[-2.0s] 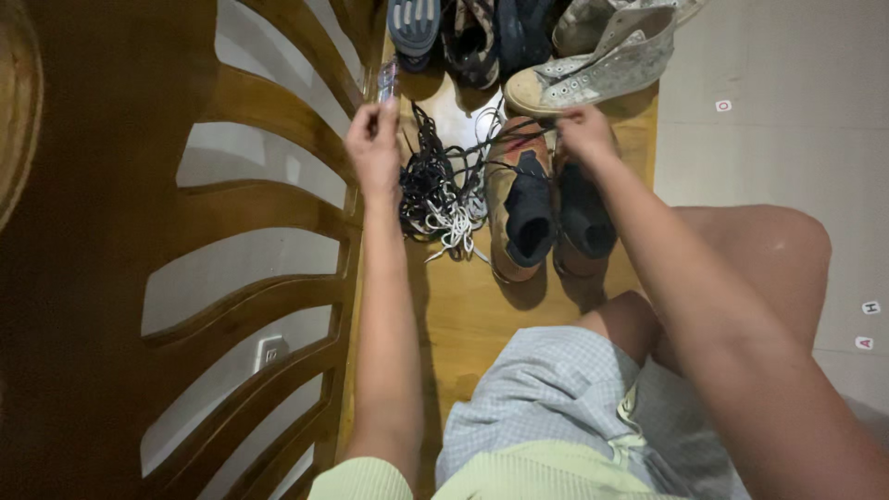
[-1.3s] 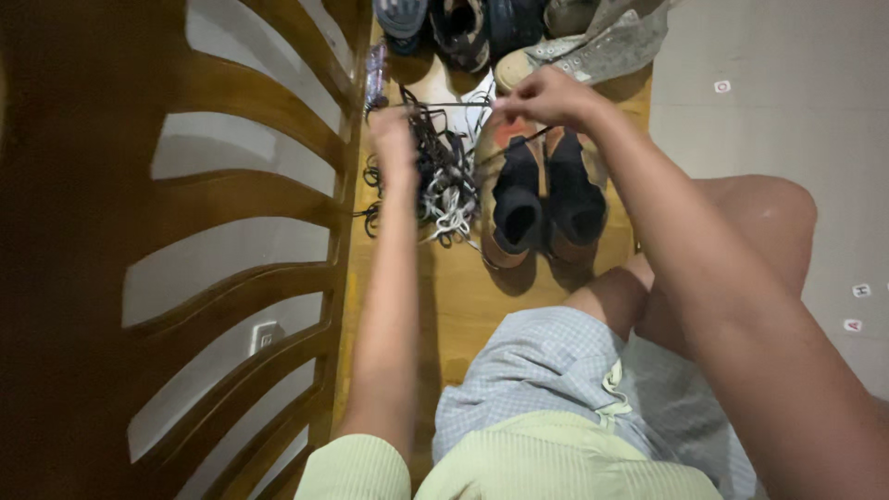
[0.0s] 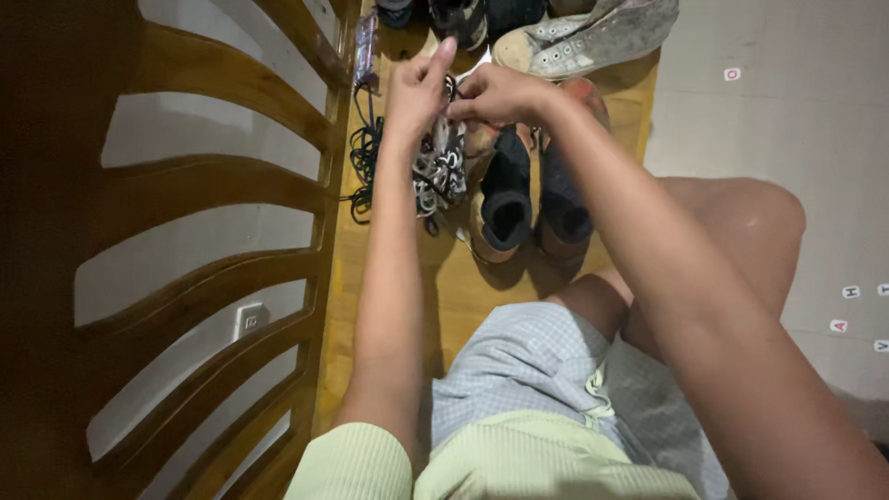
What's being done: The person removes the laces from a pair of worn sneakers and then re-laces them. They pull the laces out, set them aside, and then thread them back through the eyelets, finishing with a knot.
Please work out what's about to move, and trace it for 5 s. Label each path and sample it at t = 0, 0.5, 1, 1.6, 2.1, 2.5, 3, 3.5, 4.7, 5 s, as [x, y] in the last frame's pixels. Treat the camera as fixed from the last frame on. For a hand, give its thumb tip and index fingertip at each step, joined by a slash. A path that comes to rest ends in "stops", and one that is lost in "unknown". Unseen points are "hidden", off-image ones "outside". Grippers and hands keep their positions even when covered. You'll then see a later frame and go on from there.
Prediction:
orange and black sneaker: [500, 187] [500, 187] [500, 187] [500, 187] [500, 187] [500, 187] [500, 187] [498, 176] [483, 140] [483, 137]
black shoelace: [453, 94] [461, 86] [469, 78] [486, 123] [483, 99] [482, 112] [501, 141] hidden [432, 95] [428, 87]
tangled pile of black and white laces: [417, 167] [418, 172] [399, 148] stops
left hand: [449, 48]/[440, 96] [400, 115]/[400, 159] [385, 8]/[381, 11] [476, 123]/[474, 130] [446, 102]/[440, 110] [481, 88]/[482, 101] [386, 68]/[385, 48] unknown

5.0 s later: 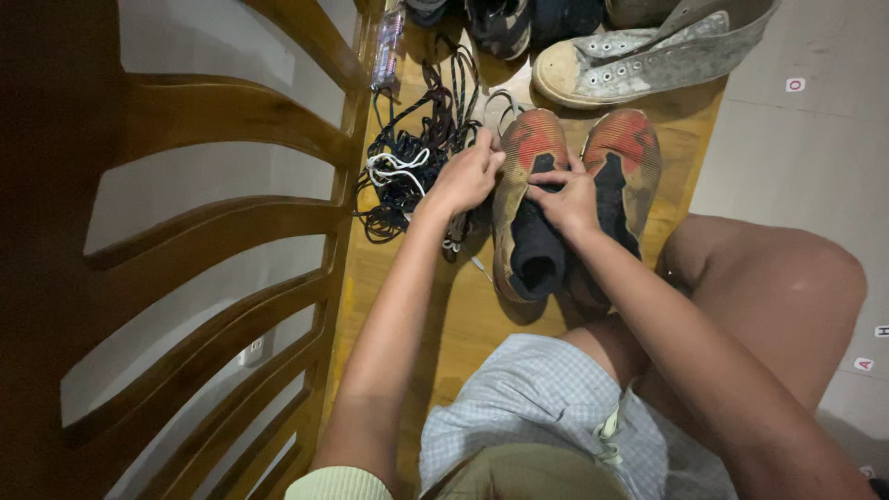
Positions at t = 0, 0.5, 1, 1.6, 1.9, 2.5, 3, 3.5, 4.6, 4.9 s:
left hand: [501, 156]/[494, 147] [510, 175]/[508, 167] [510, 170]/[508, 169] [510, 167]/[497, 170] [515, 168]/[504, 162] [519, 162]/[516, 162] [516, 170]/[514, 167] [515, 178]/[511, 175] [518, 201]/[507, 162] [518, 194]/[508, 160]

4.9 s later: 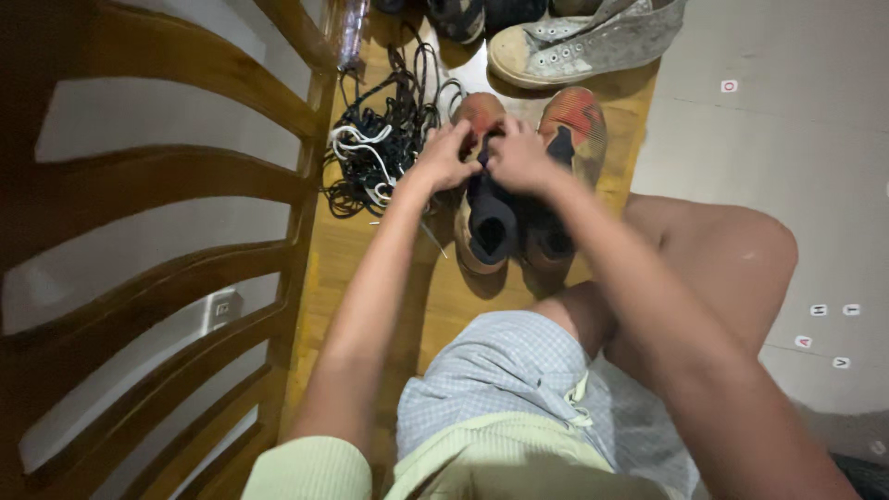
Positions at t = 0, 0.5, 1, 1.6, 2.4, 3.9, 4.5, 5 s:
black shoelace: [426, 83] [489, 107] [428, 55] [462, 118] [444, 120] [452, 120] [443, 118] [444, 113]
left hand: [484, 168]/[475, 137] [499, 114]/[495, 125] [449, 60]/[451, 86] [484, 173]/[487, 140] [462, 162]/[451, 152] [478, 166]/[469, 156] [462, 158]/[454, 150] [465, 147]/[457, 143]
right hand: [495, 157]/[496, 146] [511, 103]/[507, 109] [505, 171]/[507, 129] [510, 170]/[507, 149] [511, 205]/[509, 147] [492, 197]/[507, 181] [505, 167]/[512, 181] [486, 180]/[499, 161]

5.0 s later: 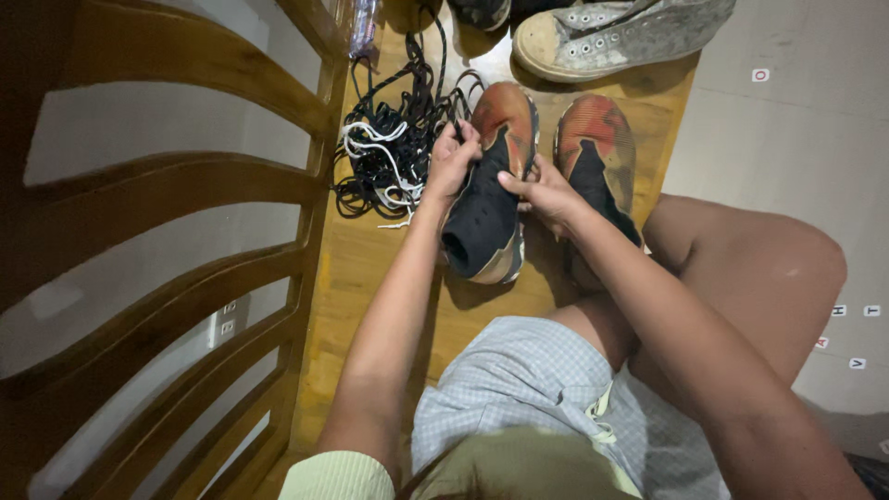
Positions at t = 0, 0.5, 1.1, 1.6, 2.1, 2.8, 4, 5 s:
orange and black sneaker: [490, 183] [494, 183] [497, 181] [512, 180] [513, 182] [517, 184] [511, 176] [509, 159]
black shoelace: [457, 106] [461, 113] [463, 114] [471, 105] [474, 110] [479, 124] [462, 121] [461, 121]
left hand: [478, 141]/[470, 137] [500, 148]/[482, 141] [498, 146]/[485, 140] [484, 124]/[489, 139] [486, 134]/[497, 127] [500, 169]/[501, 132] [484, 153]/[478, 141] [476, 144]/[477, 134]
right hand: [501, 178]/[513, 156] [498, 176]/[515, 149] [502, 175]/[516, 149] [518, 158]/[518, 154] [515, 169]/[534, 145] [533, 169]/[531, 149] [541, 204]/[524, 132] [508, 208]/[515, 192]

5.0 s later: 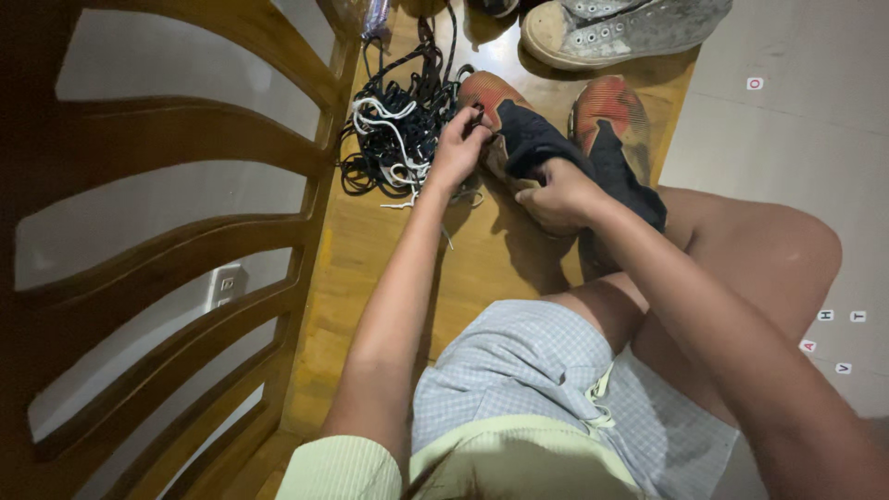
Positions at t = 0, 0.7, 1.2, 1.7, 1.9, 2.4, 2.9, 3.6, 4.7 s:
orange and black sneaker: [518, 149] [537, 155] [526, 148] [517, 155] [511, 161] [522, 155] [516, 153] [533, 130] [531, 131]
black shoelace: [472, 111] [485, 114] [471, 110] [458, 104] [444, 100] [445, 75] [441, 63] [450, 76] [446, 66]
left hand: [486, 134]/[487, 124] [499, 138]/[493, 128] [493, 133]/[487, 129] [531, 156]/[479, 115] [503, 160]/[471, 135] [497, 150]/[473, 144] [501, 158]/[470, 139] [483, 117]/[483, 138] [495, 110]/[490, 119]
right hand: [517, 195]/[523, 181] [557, 180]/[547, 183] [532, 168]/[521, 135] [495, 182]/[490, 171] [484, 176]/[483, 158] [484, 176]/[486, 140] [498, 153]/[485, 130] [519, 130]/[507, 114] [524, 148]/[505, 111]

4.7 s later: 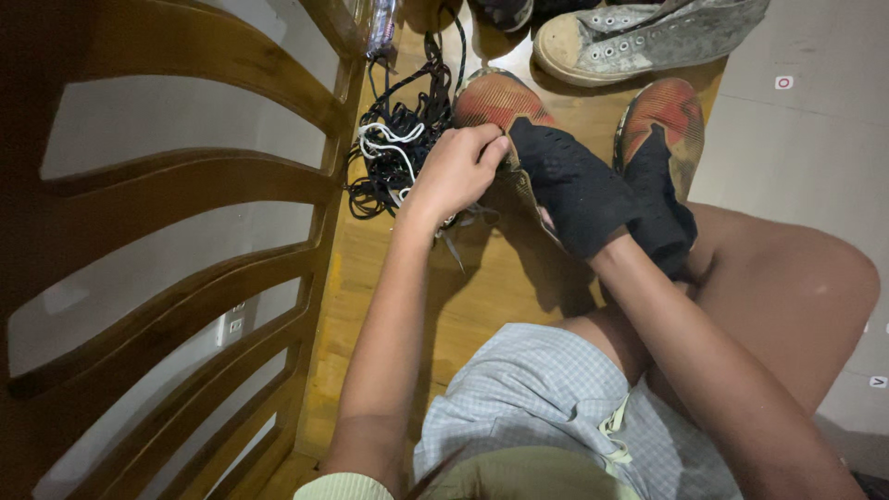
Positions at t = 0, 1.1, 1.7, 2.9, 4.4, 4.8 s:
orange and black sneaker: [545, 160] [548, 174] [547, 179] [543, 216] [554, 160] [553, 165]
black shoelace: [451, 90] [455, 84] [454, 88] [472, 37] [485, 104] [493, 121]
left hand: [506, 138]/[500, 145] [508, 130]/[502, 121] [509, 177]/[496, 161] [503, 56]/[498, 61] [514, 143]/[488, 128] [512, 146]/[503, 149]
right hand: [538, 176]/[517, 138] [526, 184]/[507, 149] [522, 181]/[519, 169] [570, 217]/[571, 228] [585, 146]/[602, 140] [575, 188]/[594, 167]

